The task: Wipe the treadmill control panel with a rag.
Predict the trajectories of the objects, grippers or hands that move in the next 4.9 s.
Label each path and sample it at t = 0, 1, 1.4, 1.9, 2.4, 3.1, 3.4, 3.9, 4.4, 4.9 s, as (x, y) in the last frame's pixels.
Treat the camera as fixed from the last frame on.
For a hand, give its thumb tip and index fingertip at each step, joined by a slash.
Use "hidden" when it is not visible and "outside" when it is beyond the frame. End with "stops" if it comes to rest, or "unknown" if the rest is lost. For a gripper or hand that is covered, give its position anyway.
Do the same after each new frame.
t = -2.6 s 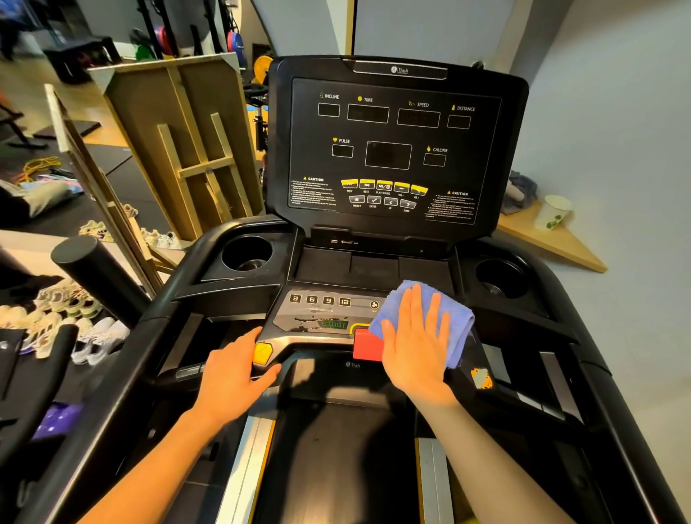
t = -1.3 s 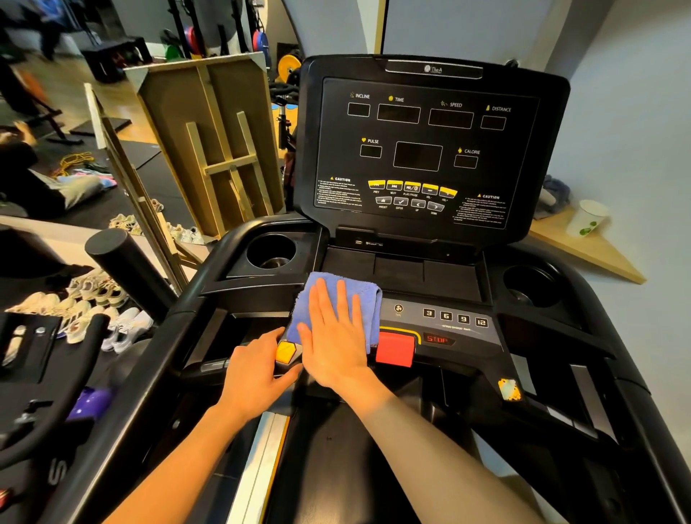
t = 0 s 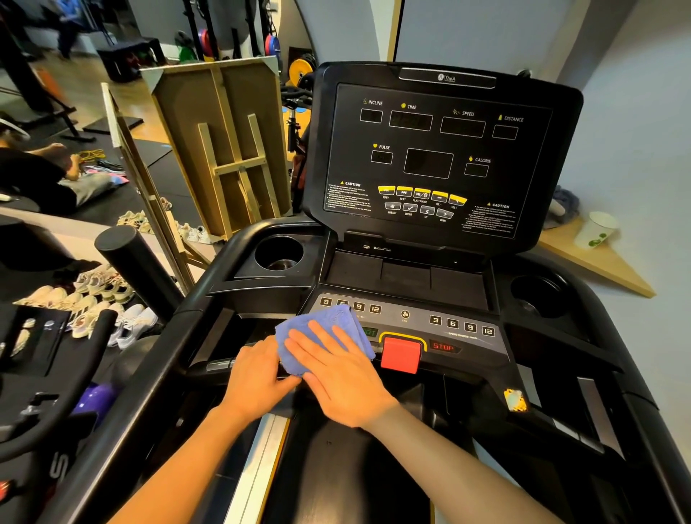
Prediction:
blue rag: (324, 337) (418, 353) (465, 362) (504, 387) (485, 358) (465, 331) (398, 320) (347, 322) (317, 342) (314, 351)
left hand: (308, 366)/(300, 351) (306, 368)/(288, 334) (306, 368)/(288, 334) (305, 369)/(290, 337) (305, 369)/(290, 337) (307, 368)/(290, 336) (308, 368)/(291, 336) (309, 364)/(293, 347) (296, 363)/(293, 358) (303, 363)/(300, 346)
right hand: (307, 371)/(297, 337) (410, 388)/(396, 350) (458, 398)/(446, 355) (494, 421)/(489, 384) (484, 371)/(501, 339) (419, 321)/(448, 297) (359, 315)/(385, 286) (304, 336)/(324, 298) (303, 372)/(300, 335) (316, 361)/(305, 354)

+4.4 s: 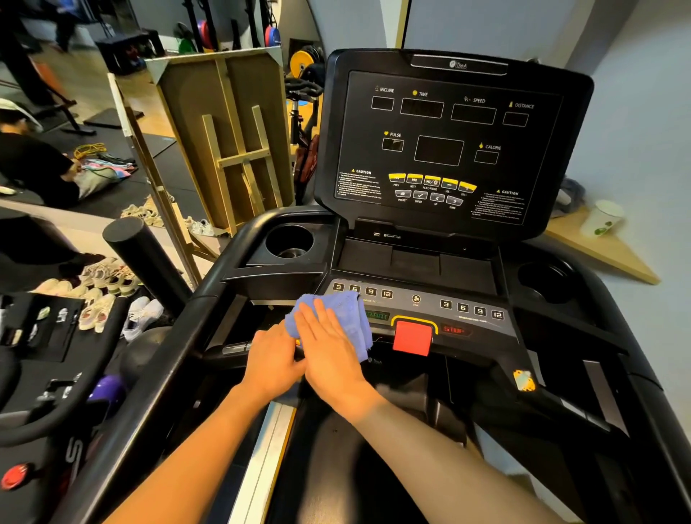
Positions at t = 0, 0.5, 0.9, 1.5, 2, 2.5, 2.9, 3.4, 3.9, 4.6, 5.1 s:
blue rag: (329, 326) (328, 334) (395, 339) (428, 315) (312, 330) (286, 328) (396, 280) (481, 312) (508, 358) (592, 319) (484, 328)
left hand: (311, 346)/(307, 341) (317, 345)/(313, 330) (320, 350)/(304, 318) (320, 349)/(304, 318) (303, 342)/(300, 350) (300, 345)/(296, 359) (320, 351)/(304, 322) (321, 350)/(304, 319) (318, 353)/(303, 321) (316, 356)/(303, 328) (318, 354)/(304, 330)
right hand: (317, 355)/(313, 319) (331, 342)/(319, 337) (391, 353)/(374, 331) (398, 326)/(395, 304) (318, 325)/(328, 320) (294, 326)/(293, 322) (421, 258)/(406, 256) (479, 324)/(466, 306) (496, 416)/(491, 419) (623, 337)/(604, 315) (461, 362)/(450, 329)

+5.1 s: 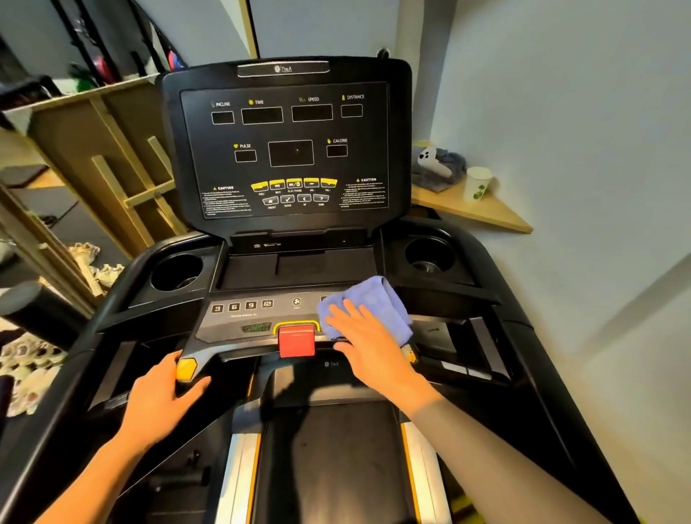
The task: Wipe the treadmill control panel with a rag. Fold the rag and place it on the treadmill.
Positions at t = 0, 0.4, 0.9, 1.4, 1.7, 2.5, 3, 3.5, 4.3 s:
blue rag: (366, 313) (384, 339) (426, 318) (286, 257) (274, 293) (288, 298) (294, 261) (299, 265) (299, 267)
left hand: (206, 382)/(190, 361) (207, 384)/(188, 359) (200, 344)/(176, 307) (225, 275)/(235, 263) (246, 275)/(255, 279) (259, 276)/(253, 276) (265, 241)/(262, 235) (276, 247)/(260, 243) (277, 272)/(290, 260)
right hand: (351, 351)/(334, 322) (374, 368)/(373, 374) (431, 327)/(414, 308) (294, 274)/(270, 253) (257, 296)/(261, 274) (312, 271)/(311, 269) (325, 235)/(322, 229) (331, 250)/(335, 245) (315, 265)/(312, 252)

